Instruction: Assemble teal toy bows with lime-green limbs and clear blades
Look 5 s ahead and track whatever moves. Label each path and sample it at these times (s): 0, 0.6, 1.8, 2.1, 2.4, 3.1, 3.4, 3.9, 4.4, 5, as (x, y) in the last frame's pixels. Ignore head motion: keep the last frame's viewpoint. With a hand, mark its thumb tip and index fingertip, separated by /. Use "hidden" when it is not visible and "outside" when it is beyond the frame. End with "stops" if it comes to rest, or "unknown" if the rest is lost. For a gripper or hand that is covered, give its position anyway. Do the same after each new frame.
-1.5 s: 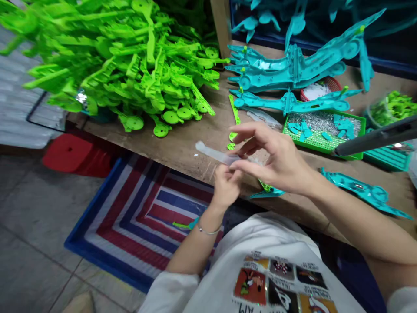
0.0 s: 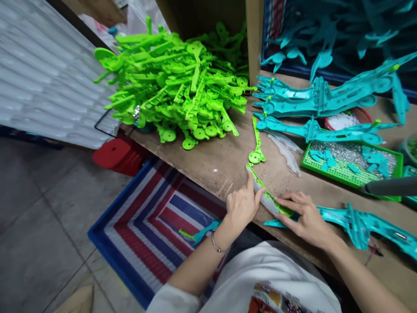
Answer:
clear plastic blade: (266, 201) (264, 201) (256, 191) (262, 196) (261, 198) (262, 193) (261, 189) (262, 186) (265, 189) (271, 189)
lime-green limb cover: (257, 143) (252, 140) (255, 179) (265, 191) (265, 191) (270, 190) (270, 189) (271, 187) (272, 187) (280, 191)
left hand: (262, 190)/(251, 172) (265, 158)/(258, 148) (251, 166)/(249, 155) (252, 166)/(250, 156) (252, 165)/(251, 161) (278, 199)/(275, 194) (280, 196)/(275, 193) (281, 194)/(275, 191) (296, 216)/(285, 200) (283, 187)/(276, 184)
right hand: (278, 213)/(273, 201) (286, 197)/(283, 183) (263, 197)/(258, 187) (259, 183)/(258, 174) (257, 186)/(258, 172) (255, 180)/(256, 180) (288, 212)/(285, 206) (293, 214)/(289, 206) (294, 212)/(289, 205) (301, 213)/(295, 206)

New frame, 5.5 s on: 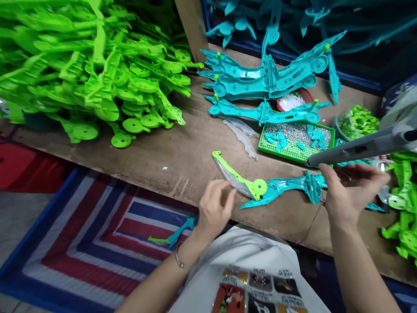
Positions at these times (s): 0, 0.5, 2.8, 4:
clear plastic blade: (233, 182) (228, 175) (226, 178) (226, 178)
gray electric screwdriver: (362, 148) (372, 123) (294, 187) (289, 111)
left hand: (234, 194)/(232, 182) (251, 203)/(262, 193) (260, 204)/(262, 186) (270, 203)/(272, 193)
right hand: (321, 166)/(358, 168) (323, 126)/(330, 116) (269, 182)/(274, 170) (276, 120)/(281, 122)

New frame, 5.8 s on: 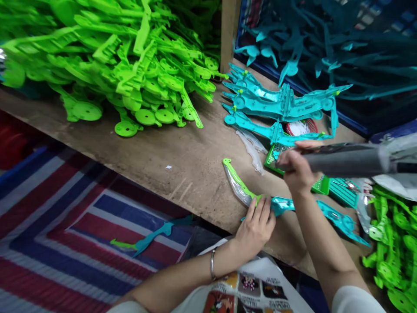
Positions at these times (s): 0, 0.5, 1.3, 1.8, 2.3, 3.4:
gray electric screwdriver: (342, 161) (318, 147) (316, 147) (328, 155) (247, 139) outside
left hand: (271, 221)/(272, 212) (271, 220)/(273, 210) (270, 220)/(272, 210) (272, 221)/(272, 211) (272, 222)/(272, 215) (244, 211)/(258, 206)
right hand: (287, 155)/(290, 152) (288, 143)/(292, 143) (285, 144)/(289, 143) (279, 147)/(279, 156) (223, 144)/(228, 141) (351, 194)/(366, 176)

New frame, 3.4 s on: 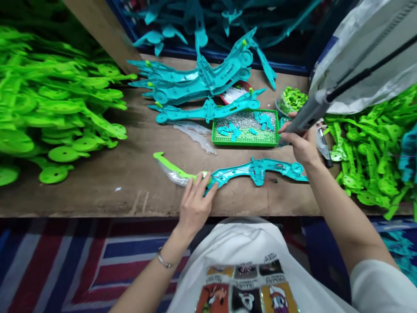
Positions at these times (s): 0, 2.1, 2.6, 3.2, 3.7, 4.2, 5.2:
clear plastic blade: (173, 177) hidden (135, 180) stops
lime-green limb cover: (181, 172) hidden (146, 177) stops
teal bow body: (257, 171) hidden (226, 179) (221, 178) (221, 177) (221, 177) (220, 182)
gray electric screwdriver: (308, 116) (255, 110) stops
lime-green limb half: hidden (337, 176) (311, 173) (288, 167) (283, 170) stops
right hand: (281, 133)/(287, 111) (334, 173)/(334, 168) (305, 175)/(306, 173) (284, 167)/(287, 166) (281, 170)/(287, 174) (276, 188)/(275, 187) (263, 223)/(253, 213)

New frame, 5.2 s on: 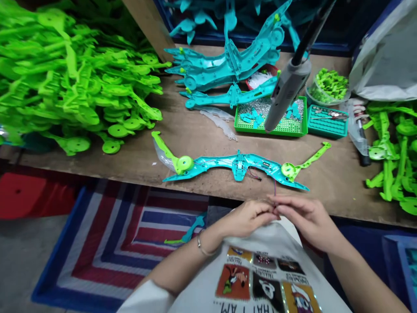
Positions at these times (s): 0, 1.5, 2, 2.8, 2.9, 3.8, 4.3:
lime-green limb half: (305, 163) (306, 162) (297, 171) stops
thin red and blue wire: (274, 191) (284, 145) (275, 145) (264, 150) (265, 150) (270, 150) (262, 151)
left hand: (277, 219)/(275, 222) (307, 197)/(310, 182) (295, 196)/(292, 187) (299, 203)/(299, 178) (299, 203)/(300, 177) stops
right hand: (280, 209)/(270, 198) (317, 165)/(314, 163) (300, 162)/(299, 157) (297, 169)/(291, 164) (298, 169)/(291, 164) (296, 166)/(293, 159) (290, 157)/(290, 152)

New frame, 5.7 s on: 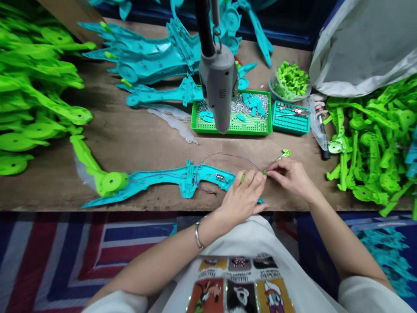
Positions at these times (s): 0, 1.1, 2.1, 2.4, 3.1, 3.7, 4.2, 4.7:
thin red and blue wire: (238, 157) (233, 173) stops
left hand: (266, 205)/(267, 177) (261, 183)/(266, 173) (260, 187)/(266, 177) (259, 187)/(264, 179) (263, 188)/(266, 174) stops
right hand: (269, 172)/(269, 173) (273, 174)/(272, 177) (277, 170)/(276, 171) (279, 169)/(277, 171) (276, 168)/(279, 173) (284, 166)/(282, 168) (285, 165)/(282, 162) (284, 165)/(284, 162)

